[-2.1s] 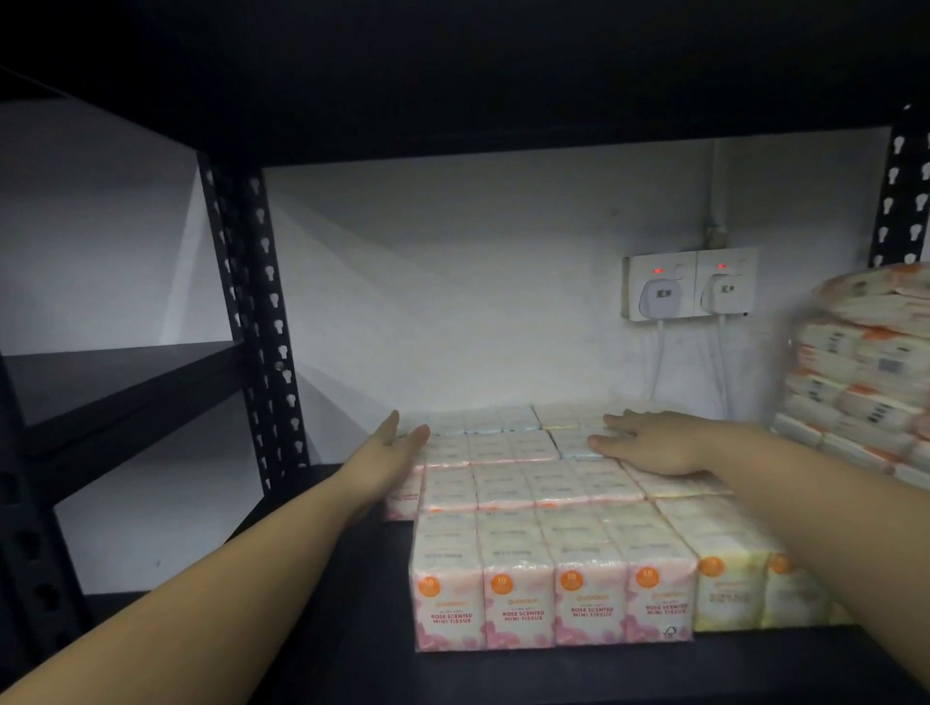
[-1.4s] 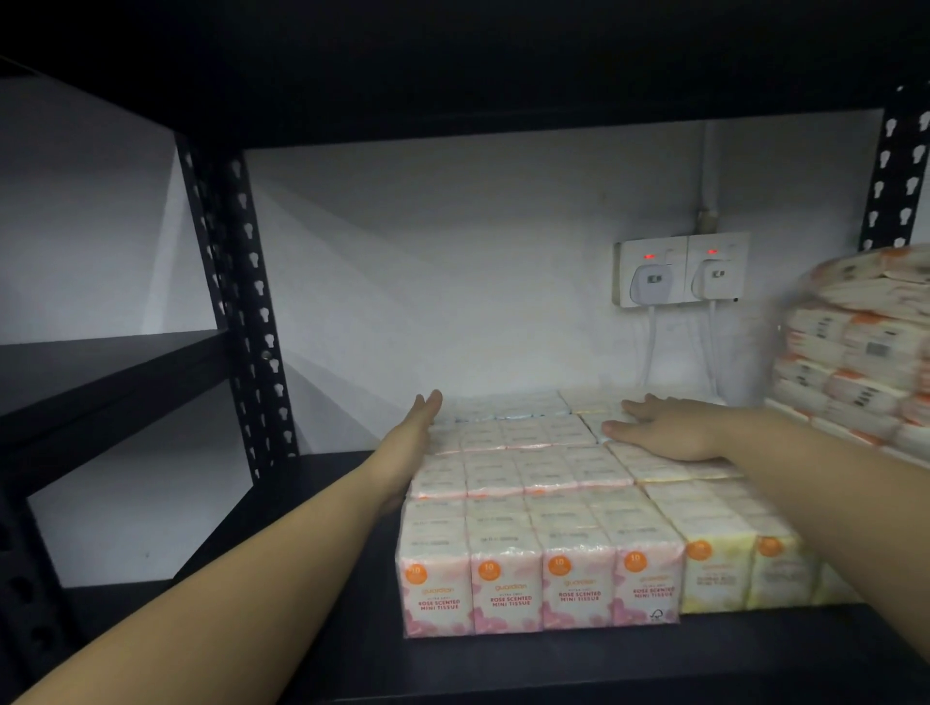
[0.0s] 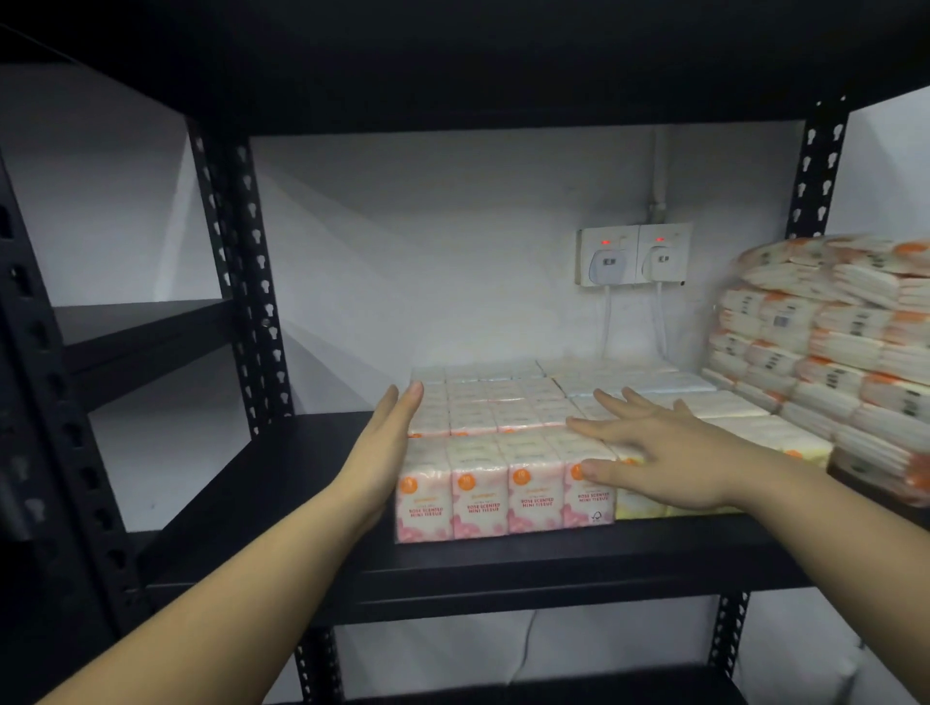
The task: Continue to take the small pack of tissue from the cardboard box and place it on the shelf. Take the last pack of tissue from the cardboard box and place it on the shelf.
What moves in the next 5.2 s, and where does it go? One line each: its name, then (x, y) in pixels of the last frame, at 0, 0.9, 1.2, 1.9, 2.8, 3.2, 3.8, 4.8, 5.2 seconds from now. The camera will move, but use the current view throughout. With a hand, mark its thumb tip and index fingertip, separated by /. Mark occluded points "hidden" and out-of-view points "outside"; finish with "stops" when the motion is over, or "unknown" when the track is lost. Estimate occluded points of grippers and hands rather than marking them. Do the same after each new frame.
left hand: (403, 390)/(402, 395) (387, 372)/(438, 406) (453, 463)/(414, 400) outside outside outside outside outside outside
right hand: (585, 465)/(561, 421) (589, 457)/(600, 396) (549, 504)/(567, 418) outside outside unknown

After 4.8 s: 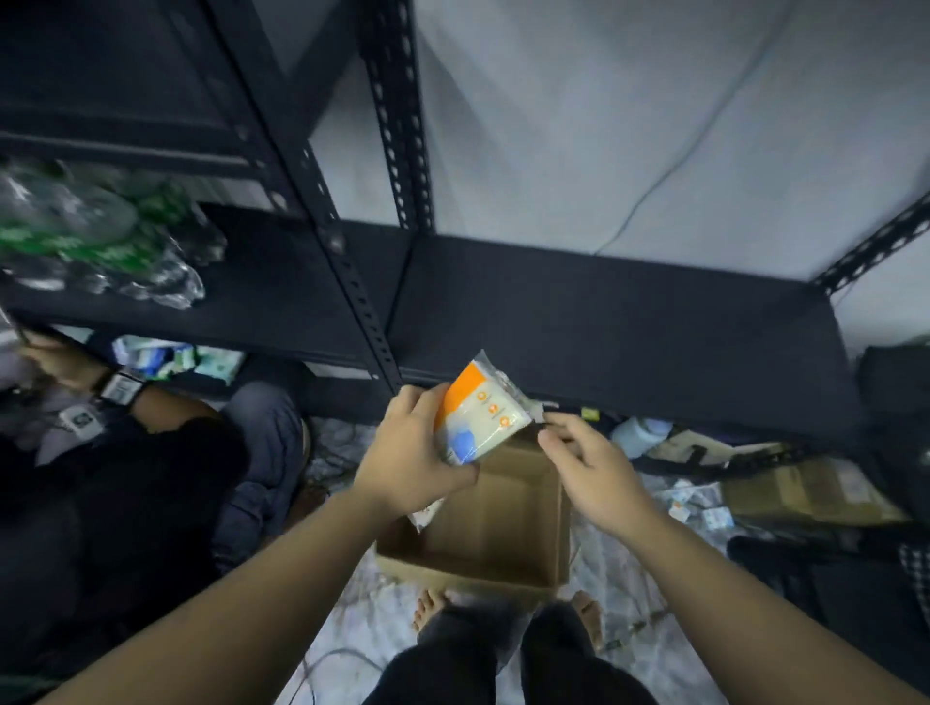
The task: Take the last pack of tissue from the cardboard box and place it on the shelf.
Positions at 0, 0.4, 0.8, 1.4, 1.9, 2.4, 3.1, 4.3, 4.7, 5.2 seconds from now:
flat orange and white tissue pack: (465, 433) (460, 234) outside outside outside outside outside outside stops
left hand: (476, 468)/(451, 387) (477, 299)/(450, 144) outside outside outside outside outside outside outside (755, 357)/(770, 295)
right hand: (543, 431)/(541, 414) (632, 212)/(633, 167) outside outside outside outside outside outside outside (847, 384)/(867, 355)

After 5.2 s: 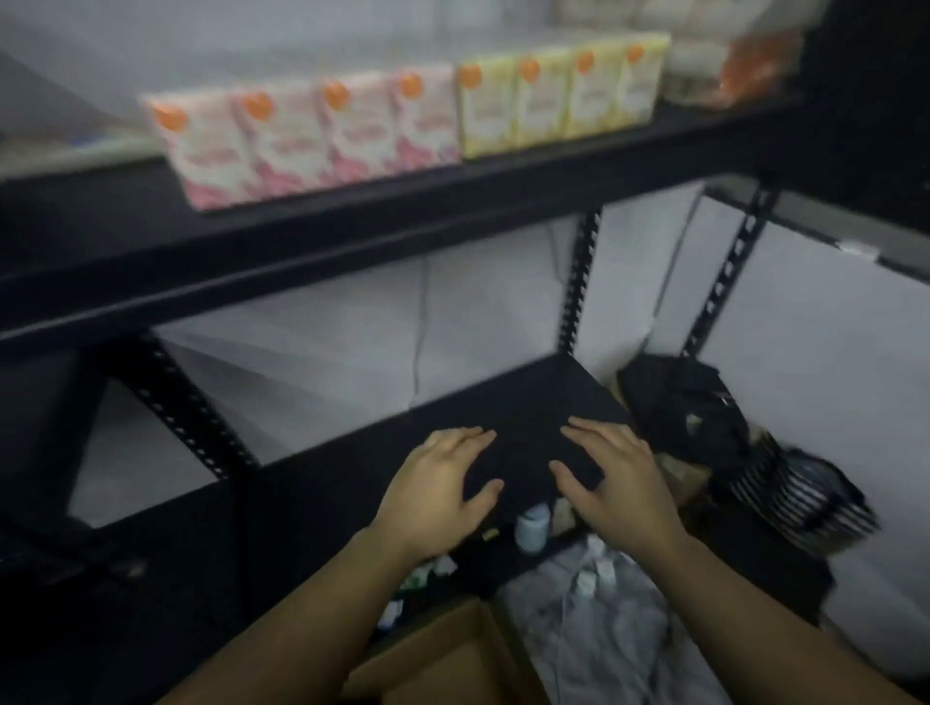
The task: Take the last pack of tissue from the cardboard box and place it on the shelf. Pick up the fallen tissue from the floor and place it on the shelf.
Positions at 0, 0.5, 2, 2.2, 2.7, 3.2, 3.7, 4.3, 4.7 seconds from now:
small blue tissue packet: (586, 583) (586, 583) (593, 598) (589, 596) (605, 561) (532, 506) (223, 505) outside outside
small blue tissue packet: (606, 571) (606, 571) (609, 600) (620, 606) (653, 560) (612, 499) (366, 446) (70, 218) (82, 241)
left hand: (500, 479)/(491, 429) (598, 594)/(584, 561) (602, 619)/(588, 586) (598, 614)/(584, 587) (618, 584)/(607, 539) (558, 544)/(531, 468) (285, 534)/(221, 440) outside outside
right hand: (556, 464)/(561, 435) (658, 610)/(676, 589) (606, 616)/(608, 584) (613, 623)/(617, 597) (635, 577)/(647, 546) (592, 523)/(598, 464) (332, 512)/(332, 397) outside (3, 282)/(25, 221)

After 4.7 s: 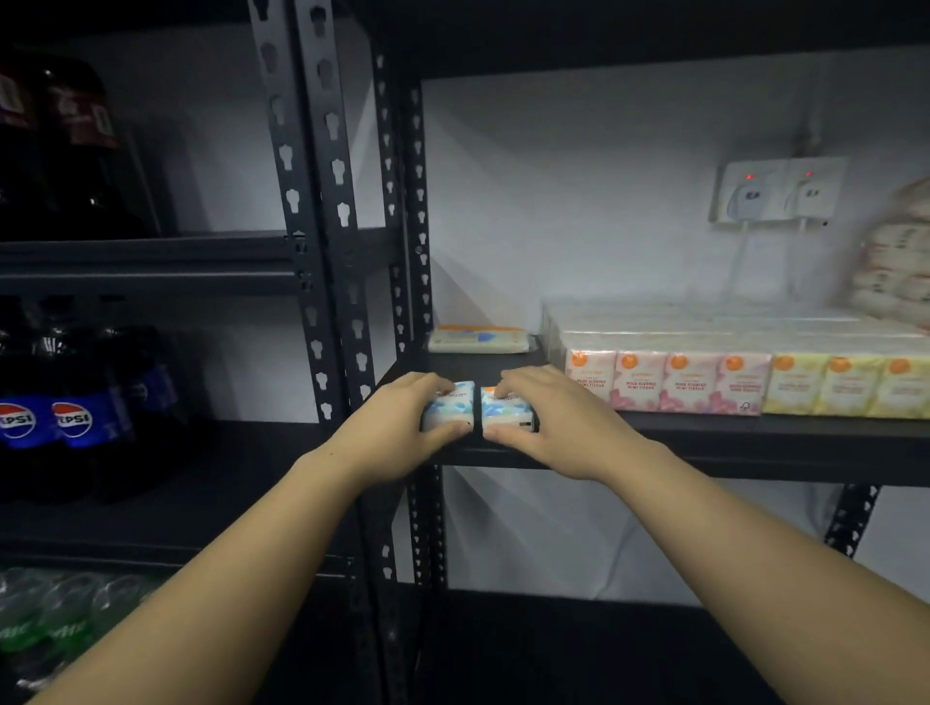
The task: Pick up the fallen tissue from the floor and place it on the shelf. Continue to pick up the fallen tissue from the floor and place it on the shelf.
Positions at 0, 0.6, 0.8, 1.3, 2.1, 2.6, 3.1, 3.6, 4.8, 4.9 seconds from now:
small blue tissue packet: (449, 407) (448, 400) (449, 399) (466, 388) (472, 358) (460, 361) stops
small blue tissue packet: (506, 410) (495, 399) (494, 398) (498, 388) (500, 359) stops
left hand: (467, 423)/(455, 383) (453, 411)/(447, 381) (466, 406)/(460, 371) (489, 391)/(488, 379) (494, 364)/(493, 354) (610, 440)/(607, 401) outside/(841, 677) outside outside outside
right hand: (488, 430)/(494, 397) (485, 414)/(496, 384) (490, 406)/(497, 370) (572, 329)/(590, 322) (578, 335)/(590, 341) (646, 393)/(654, 363) outside outside outside outside

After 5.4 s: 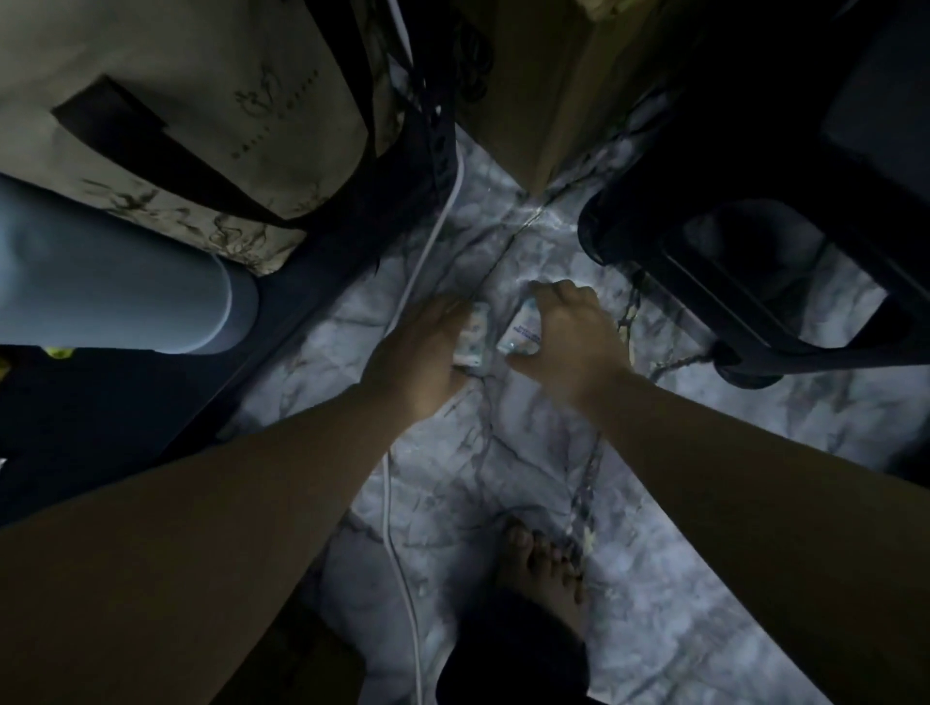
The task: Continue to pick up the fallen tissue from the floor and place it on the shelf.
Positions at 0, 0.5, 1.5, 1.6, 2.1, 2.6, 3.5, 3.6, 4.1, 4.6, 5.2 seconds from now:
small blue tissue packet: (469, 334) (463, 385) hidden hidden hidden hidden hidden hidden hidden hidden hidden
small blue tissue packet: (523, 329) (549, 373) hidden hidden hidden hidden hidden hidden hidden hidden hidden
left hand: (466, 380)/(464, 310) (447, 397)/(451, 349) unknown
right hand: (510, 356)/(535, 287) (526, 411)/(554, 320) unknown

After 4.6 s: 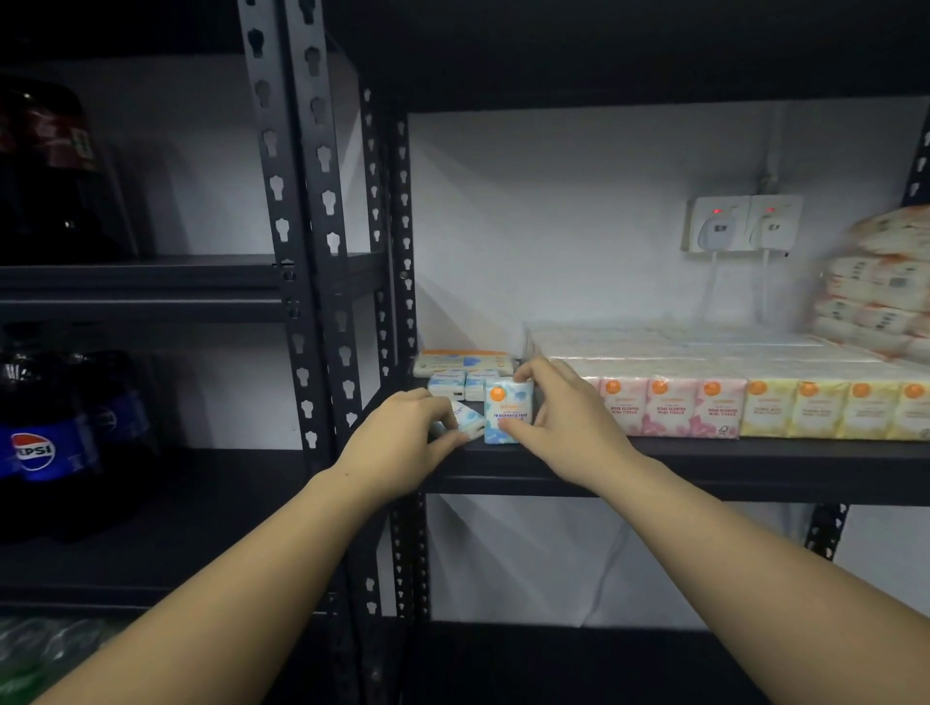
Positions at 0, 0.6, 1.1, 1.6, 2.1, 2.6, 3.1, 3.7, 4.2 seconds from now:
small blue tissue packet: (461, 420) (454, 422) (450, 419) (450, 415) (456, 406) (455, 400) (456, 395) (443, 398) (443, 398)
small blue tissue packet: (507, 411) (497, 413) (489, 420) (489, 417) (491, 407) (489, 400) (488, 396) (486, 394) hidden
left hand: (468, 430)/(453, 432) (441, 424)/(453, 418) (447, 422)/(449, 416) (472, 424)/(468, 397) (479, 412)/(480, 400) (476, 405)/(477, 394) (488, 403)/(482, 380) (523, 429)/(512, 402) (580, 424)/(548, 382)
right hand: (502, 420)/(513, 385) (493, 414)/(489, 385) (482, 422)/(482, 401) (494, 397)/(497, 372) (552, 368)/(564, 366) (552, 370)/(563, 368) (554, 375)/(565, 361) (635, 423)/(645, 372) (746, 426)/(757, 368)

